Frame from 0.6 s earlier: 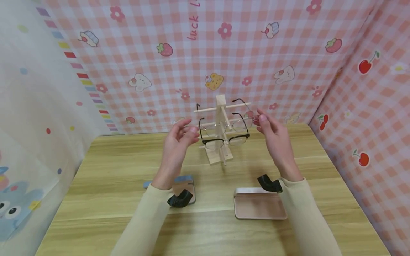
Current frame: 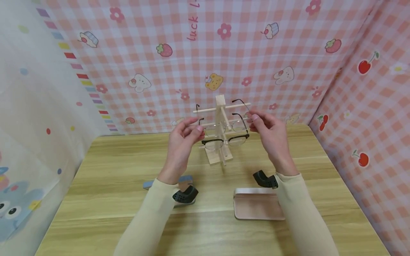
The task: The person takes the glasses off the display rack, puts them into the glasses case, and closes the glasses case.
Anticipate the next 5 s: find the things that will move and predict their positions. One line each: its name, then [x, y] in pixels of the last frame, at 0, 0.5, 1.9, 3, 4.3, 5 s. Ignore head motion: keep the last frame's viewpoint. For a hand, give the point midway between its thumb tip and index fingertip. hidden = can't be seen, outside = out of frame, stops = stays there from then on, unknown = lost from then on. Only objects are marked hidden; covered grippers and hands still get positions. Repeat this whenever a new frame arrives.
thin metal-framed glasses: [225, 126] [226, 127] [227, 145] [226, 152] [225, 154] [225, 158]
left hand: [200, 123] [199, 123] [199, 140] [198, 146] [198, 154] [199, 157]
right hand: [248, 114] [250, 114] [254, 134] [250, 149] [247, 151] [247, 152]

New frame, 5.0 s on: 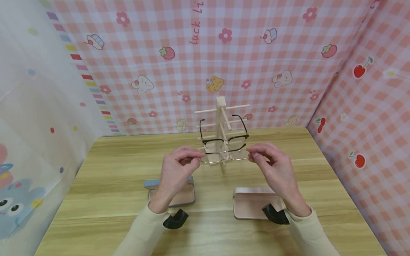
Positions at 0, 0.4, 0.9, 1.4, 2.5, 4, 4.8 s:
thin metal-framed glasses: [226, 157] [232, 162] [241, 173] [250, 187] [260, 205] stops
left hand: [200, 156] [209, 163] [217, 174] [225, 183] [237, 199] [236, 200] [228, 187]
right hand: [247, 151] [252, 156] [260, 165] [268, 178] [276, 198] [274, 202] [286, 192]

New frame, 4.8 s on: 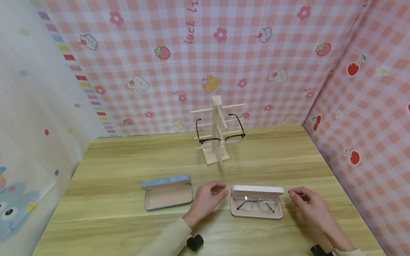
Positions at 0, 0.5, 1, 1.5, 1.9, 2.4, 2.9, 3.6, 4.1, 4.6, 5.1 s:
left hand: [225, 186] [234, 181] [236, 185] [234, 187] [233, 190] [234, 195] [234, 197] [233, 204] [223, 178] [197, 151] [192, 138]
right hand: [283, 190] [272, 183] [268, 186] [266, 184] [265, 186] [264, 191] [264, 194] [262, 199] [260, 172] [255, 150] [249, 135]

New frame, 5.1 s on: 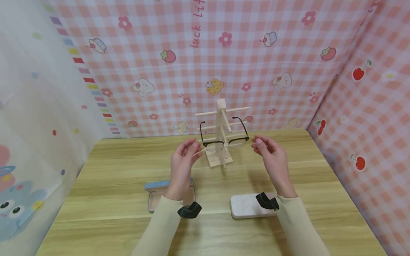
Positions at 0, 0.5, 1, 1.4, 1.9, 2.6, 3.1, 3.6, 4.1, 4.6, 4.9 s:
black half-rim glasses: [226, 144] [226, 144] [226, 143] [226, 144] [227, 149] [227, 159] [225, 166] [225, 171] [226, 174] stops
left hand: [196, 141] [200, 139] [201, 138] [201, 139] [200, 143] [200, 151] [200, 158] [202, 166] [203, 169] stops
right hand: [253, 138] [246, 132] [244, 132] [245, 132] [246, 136] [246, 146] [245, 158] [247, 163] [248, 170] [244, 173] [241, 174]

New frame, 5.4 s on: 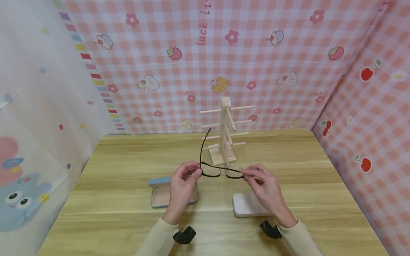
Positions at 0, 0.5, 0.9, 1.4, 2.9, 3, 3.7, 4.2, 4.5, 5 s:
black half-rim glasses: [222, 172] [221, 172] [221, 173] [220, 175] [207, 180] [204, 182] [189, 189] [182, 192] [180, 193] [179, 196]
left hand: [200, 166] [200, 168] [201, 169] [201, 174] [184, 179] [182, 179] [169, 185] [163, 188] stops
right hand: [240, 171] [238, 171] [238, 171] [237, 170] [226, 175] [224, 176] [209, 183] [201, 184] [198, 185] [197, 187]

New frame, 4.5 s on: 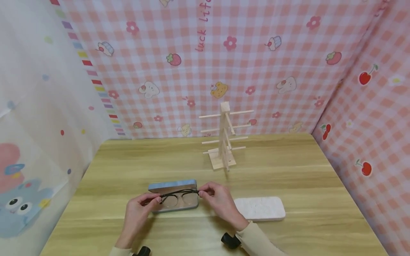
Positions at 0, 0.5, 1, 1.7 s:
left hand: [162, 194] [161, 195] [158, 195] [147, 183]
right hand: [198, 189] [197, 191] [195, 193] [201, 179]

